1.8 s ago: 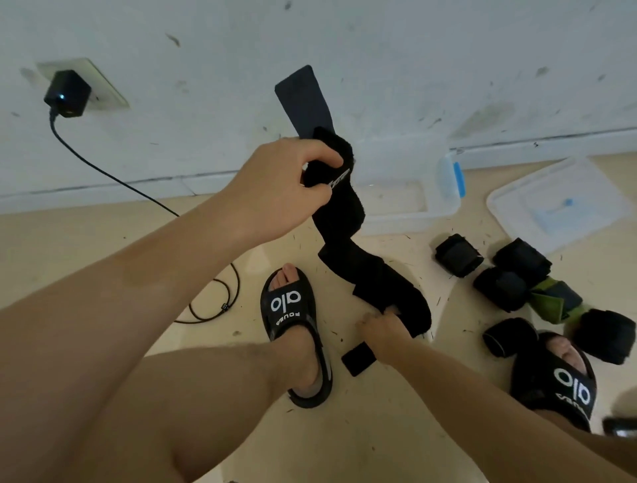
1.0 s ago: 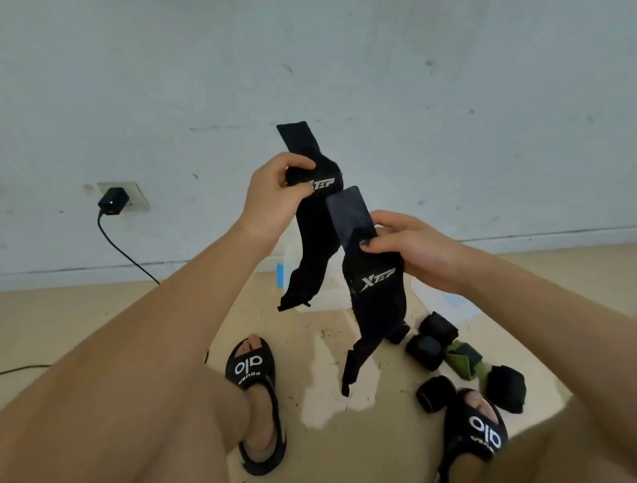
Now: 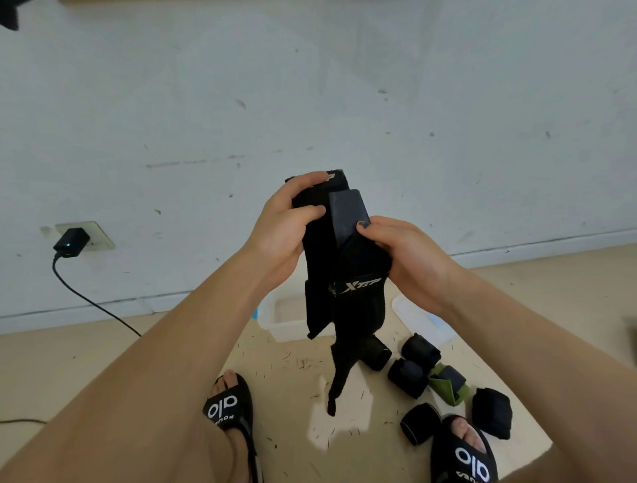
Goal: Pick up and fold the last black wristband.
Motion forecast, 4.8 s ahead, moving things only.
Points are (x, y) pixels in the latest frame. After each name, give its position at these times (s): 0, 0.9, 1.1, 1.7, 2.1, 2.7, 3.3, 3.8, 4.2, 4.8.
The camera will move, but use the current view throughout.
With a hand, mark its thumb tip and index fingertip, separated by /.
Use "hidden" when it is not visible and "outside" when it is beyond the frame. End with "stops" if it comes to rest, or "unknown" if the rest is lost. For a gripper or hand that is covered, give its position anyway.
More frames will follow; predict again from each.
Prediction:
black XTEP wristband: (318, 244) (323, 254) (322, 255) (320, 261) (323, 258) (353, 254) (348, 251) (356, 261) (351, 257) (345, 263)
black XTEP wristband: (359, 284) (361, 277) (360, 279) (357, 282) (347, 272) (355, 270) (346, 270) (356, 266) (351, 262) (345, 273)
left hand: (319, 212)/(329, 180) (330, 190)/(347, 186) (329, 194)/(347, 185) (335, 203)/(341, 182) (330, 203)/(343, 178) (331, 195)/(344, 184) (332, 186)/(339, 175) (337, 192)/(334, 183) (340, 186)/(337, 203) (341, 221)/(350, 216)
right hand: (359, 228)/(348, 241) (351, 228)/(354, 250) (350, 231)/(352, 251) (352, 232)/(345, 245) (339, 232)/(360, 232) (366, 200)/(359, 214) (360, 198)/(349, 203) (371, 188)/(355, 194) (372, 191)/(355, 202) (360, 194)/(350, 208)

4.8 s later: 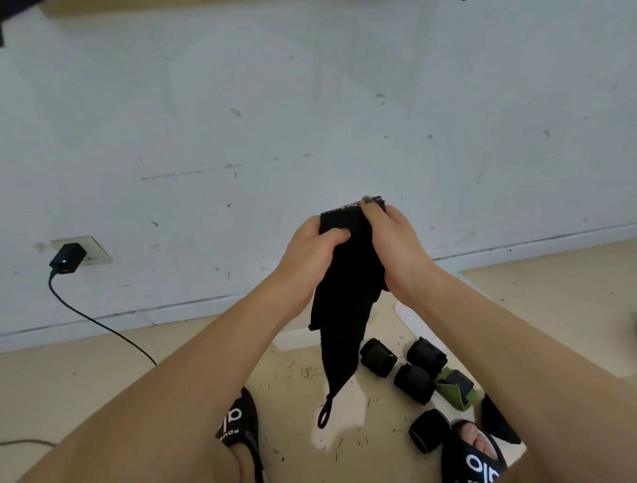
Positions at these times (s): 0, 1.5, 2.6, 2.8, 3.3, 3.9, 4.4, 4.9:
black XTEP wristband: (348, 274) (343, 284) (340, 279) (346, 294) (332, 291) (335, 302) (345, 288) (335, 294)
left hand: (343, 231)/(351, 226) (342, 246)/(333, 220) (324, 215)/(327, 220) (322, 215)/(331, 204) (319, 219)/(337, 213) (330, 203)/(342, 199) (335, 222)/(343, 213) (330, 222)/(340, 216)
right hand: (361, 202)/(351, 217) (356, 234)/(364, 218) (356, 219)/(354, 218) (363, 220)/(358, 221) (355, 221)/(370, 181) (362, 211)/(354, 190) (361, 217)/(355, 215) (350, 223)/(342, 216)

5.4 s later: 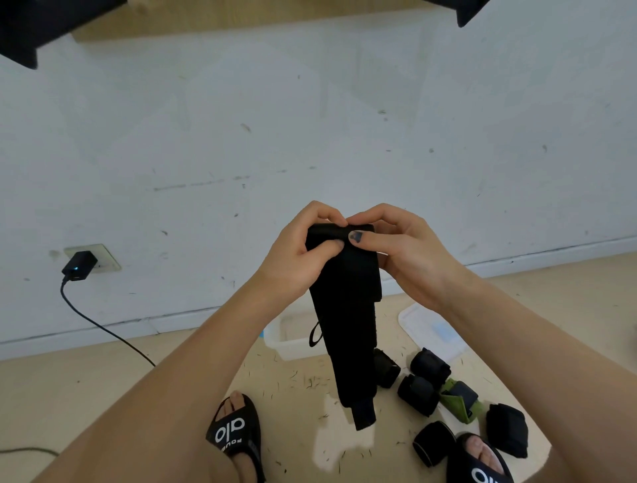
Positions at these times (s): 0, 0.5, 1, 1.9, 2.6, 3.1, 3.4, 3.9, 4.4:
black XTEP wristband: (346, 299) (341, 299) (350, 308) (347, 305) (333, 289) (347, 316) (350, 304) (347, 298) (340, 305)
left hand: (338, 240)/(346, 227) (340, 242)/(342, 232) (338, 242)/(344, 232) (340, 229)/(341, 213) (317, 222)/(330, 212) (335, 235)/(346, 222) (328, 213)/(340, 220) (333, 239)/(336, 226) (333, 222)/(325, 226)
right hand: (356, 239)/(349, 228) (354, 232)/(344, 228) (358, 223)/(346, 230) (358, 226)/(352, 227) (393, 188)/(376, 200) (358, 208)/(343, 228) (354, 222)/(350, 229) (348, 227)/(343, 236) (344, 225)/(339, 235)

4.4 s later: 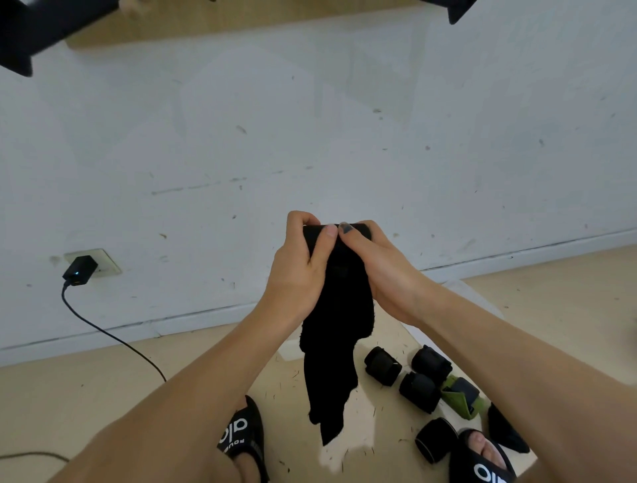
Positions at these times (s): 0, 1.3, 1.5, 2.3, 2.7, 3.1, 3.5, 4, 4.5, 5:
black XTEP wristband: (337, 304) (348, 290) (346, 298) (340, 294) (339, 296) (337, 293) (330, 292) (328, 294) (340, 296) (332, 282)
left hand: (328, 221)/(321, 225) (325, 218)/(330, 227) (322, 231)/(328, 221) (322, 217)/(327, 220) (326, 232)/(334, 218) (315, 235)/(325, 216) (320, 227)/(321, 214) (322, 225)/(323, 210) (324, 224)/(328, 213) (321, 221)/(321, 217)
right hand: (340, 224)/(335, 234) (344, 222)/(340, 224) (343, 217)/(337, 225) (339, 226)/(340, 220) (360, 199)/(344, 214) (344, 213)/(334, 221) (340, 218)/(332, 220) (338, 218)/(331, 221) (337, 218)/(340, 214) (335, 227)/(330, 222)

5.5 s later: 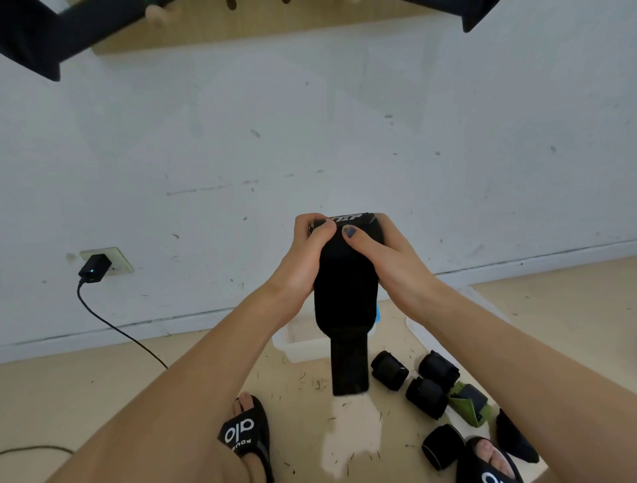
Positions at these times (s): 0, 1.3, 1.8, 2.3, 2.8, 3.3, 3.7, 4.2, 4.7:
black XTEP wristband: (347, 279) (344, 259) (335, 245) (343, 248) (339, 245) (333, 257) (351, 270) (385, 298) (352, 307)
left hand: (332, 224)/(333, 225) (334, 236)/(332, 209) (330, 233)/(323, 212) (342, 249)/(340, 230) (340, 263)/(347, 224) (349, 250)/(336, 242) (355, 242)/(347, 246) (382, 271)/(388, 271) (362, 317)/(356, 293)
right hand: (344, 230)/(345, 227) (348, 219)/(341, 229) (337, 251)/(333, 246) (356, 240)/(361, 215) (359, 228)/(360, 212) (363, 224)/(356, 218) (354, 247)/(348, 233) (388, 259)/(379, 272) (374, 281)/(386, 289)

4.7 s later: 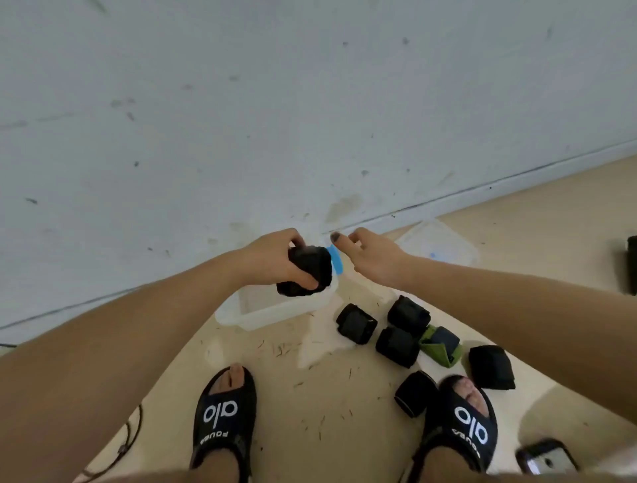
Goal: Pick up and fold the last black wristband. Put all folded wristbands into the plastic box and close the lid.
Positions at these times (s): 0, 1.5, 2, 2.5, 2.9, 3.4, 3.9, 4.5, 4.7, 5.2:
black XTEP wristband: (306, 271) (253, 287) (249, 282) stops
rolled black wristband: (355, 324) (300, 270) (295, 266) (302, 263) stops
rolled black wristband: (408, 315) hidden hidden (412, 315) (405, 314) (370, 232) (299, 283) (302, 289) (314, 282) (314, 282)
rolled black wristband: (397, 346) (397, 346) (397, 346) (401, 345) (402, 357) (330, 252) (261, 298) (263, 304) (266, 302) (274, 297)
left hand: (317, 286)/(308, 254) (250, 292)/(248, 273) (267, 273)/(265, 256) (392, 331)/(399, 313) (394, 353)/(409, 329) (337, 268)/(331, 247) (258, 309)/(257, 288) (252, 296)/(251, 294) (305, 265)/(300, 264) (423, 388)/(415, 357)
right hand: (330, 237)/(347, 241) (306, 271)/(297, 258) (299, 257)/(291, 244) (403, 292)/(402, 281) (404, 320)/(408, 305) (368, 243)/(374, 217) (302, 280)/(295, 266) (305, 279)/(299, 275) (326, 253)/(318, 247) (482, 346)/(473, 329)

